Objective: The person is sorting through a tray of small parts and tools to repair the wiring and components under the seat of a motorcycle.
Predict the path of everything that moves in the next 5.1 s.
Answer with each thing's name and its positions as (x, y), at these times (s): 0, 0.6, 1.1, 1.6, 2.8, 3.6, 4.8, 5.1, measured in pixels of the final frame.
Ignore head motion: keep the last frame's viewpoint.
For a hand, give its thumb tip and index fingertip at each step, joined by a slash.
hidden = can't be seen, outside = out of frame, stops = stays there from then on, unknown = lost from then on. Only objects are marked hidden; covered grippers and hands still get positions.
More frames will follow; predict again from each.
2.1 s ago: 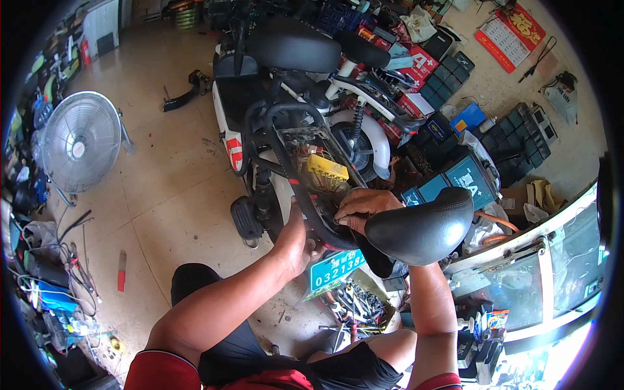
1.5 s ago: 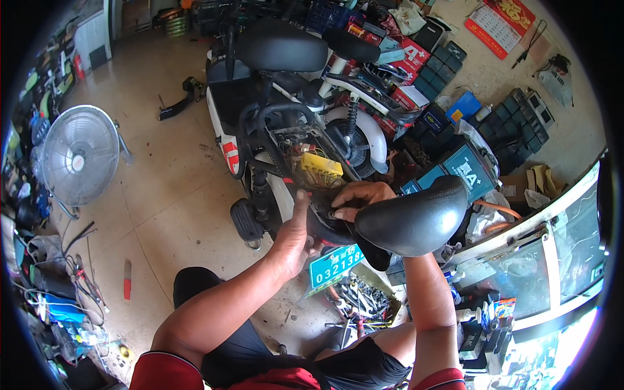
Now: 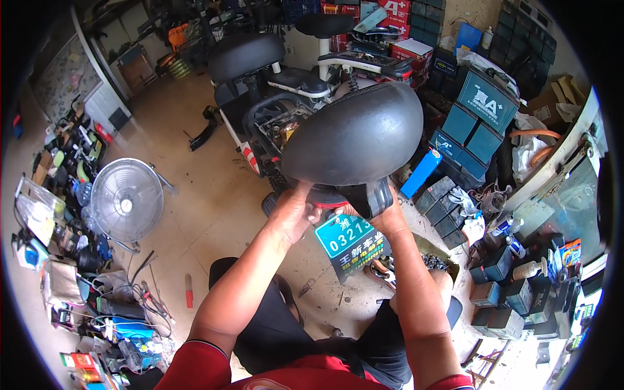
left hand: (307, 174)/(320, 185) (303, 172)/(315, 182) (299, 172)/(313, 186) (302, 178)/(302, 160) (307, 172)/(302, 149) (277, 174)/(280, 181) (303, 174)/(308, 189) (303, 173)/(308, 189)
right hand: (344, 211)/(359, 180) (334, 214)/(359, 170) (316, 218)/(355, 168) (315, 219)/(363, 166) (314, 218)/(361, 166) (315, 215)/(347, 168) stops

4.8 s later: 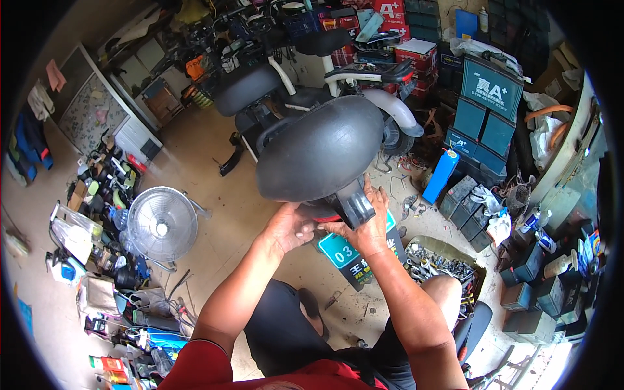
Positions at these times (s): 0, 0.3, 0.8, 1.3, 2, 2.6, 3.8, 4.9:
left hand: (306, 191)/(316, 205) (307, 190)/(317, 205) (307, 190)/(317, 207) (308, 191)/(316, 205) (305, 190)/(321, 197) (308, 189)/(321, 203) (303, 196)/(300, 189) (283, 180)/(285, 170)

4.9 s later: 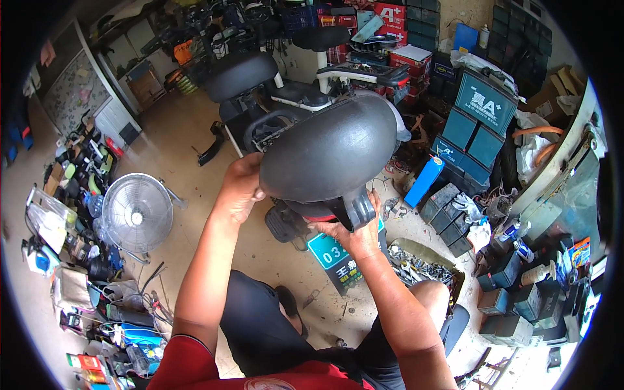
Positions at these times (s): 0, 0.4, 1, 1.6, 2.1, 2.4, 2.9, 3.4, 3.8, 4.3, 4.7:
red tail light with teal license plate: (331, 246) (329, 247) (325, 245) (326, 246) (329, 251) (329, 251) (352, 241) stops
long silver bolt: hidden (282, 215) (302, 225) (307, 229) (310, 232) (313, 231) (329, 236) (366, 238) (407, 242) (426, 247) (412, 257)
flat silver washer: hidden hidden hidden hidden hidden hidden hidden (362, 243) (383, 249) (415, 261) (404, 255)
left hand: (274, 174)/(276, 164) (264, 212)/(265, 211) (291, 223)/(289, 222) (295, 225)/(294, 224) (300, 228)/(298, 226) (303, 227)/(301, 225) (323, 236)/(324, 232) (359, 244)/(365, 235) (383, 247)/(380, 245) (416, 262)/(419, 258) (401, 265)/(401, 271)
right hand: (313, 231)/(336, 186) (314, 233)/(335, 191) (314, 233)/(334, 199) (316, 229)/(337, 201) (324, 236)/(343, 199) (331, 236)/(348, 211) (339, 251)/(335, 242) (371, 240)/(364, 244) (403, 239)/(396, 239) (424, 251)/(421, 254) (415, 259)/(413, 264)

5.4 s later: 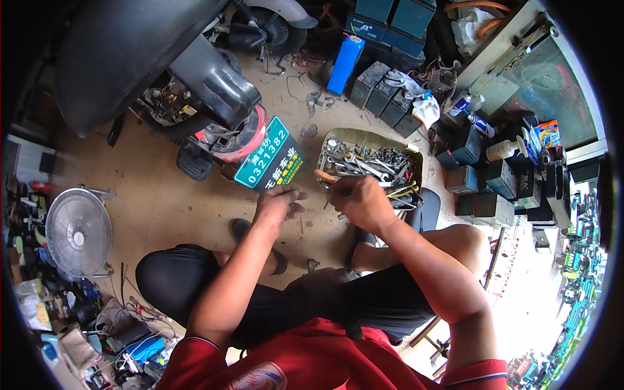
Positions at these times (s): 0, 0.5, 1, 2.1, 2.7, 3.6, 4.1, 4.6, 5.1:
long silver bolt: (328, 202) (304, 226) hidden hidden hidden hidden (305, 230) stops
metal bolt: hidden hidden hidden hidden hidden (302, 218) (309, 177) (282, 207) (280, 210)
left hand: (297, 194)/(299, 189) (276, 201)/(280, 198) (269, 204)/(271, 199) (268, 203)/(270, 198) (270, 202)/(272, 198) (256, 204)/(267, 197) (272, 203)/(276, 195) stops
right hand: (334, 198)/(335, 194) (305, 228)/(307, 226) (310, 229)/(313, 230) (308, 231)/(310, 229) (308, 230)/(314, 229) (300, 224)/(304, 225) (307, 180)/(306, 181) (293, 206)/(288, 204) (285, 211)/(283, 204)

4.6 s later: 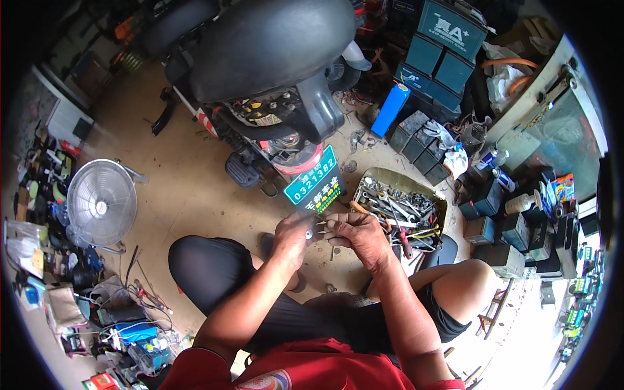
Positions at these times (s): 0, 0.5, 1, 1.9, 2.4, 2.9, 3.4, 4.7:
red tail light with teal license plate: (311, 175) (311, 175) (311, 175) (312, 178) (316, 182) (320, 185) (330, 177) (322, 173)
metal bolt: (323, 223) (319, 226) (325, 225) (409, 112) hidden hidden hidden hidden
left hand: (314, 217)/(316, 212) (314, 217)/(317, 213) (323, 226)/(329, 216) (275, 175)/(285, 171) (296, 151)/(298, 159) (289, 148)/(289, 149) (286, 143)/(287, 143) (241, 130)/(289, 131)
right hand: (333, 224)/(327, 223) (324, 228)/(322, 223) (331, 224)/(335, 223) (418, 127)/(413, 126) (347, 147)/(349, 130) (339, 136)/(344, 134) (350, 133)/(353, 127) (389, 89)/(378, 87)

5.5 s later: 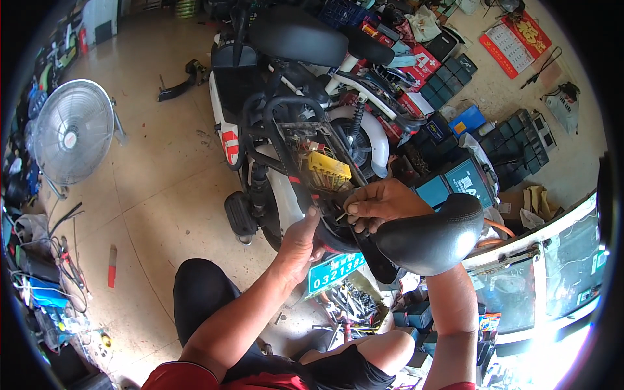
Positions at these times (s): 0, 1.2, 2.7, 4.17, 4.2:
right hand: (354, 210)/(348, 209) (346, 224)/(345, 224) stops

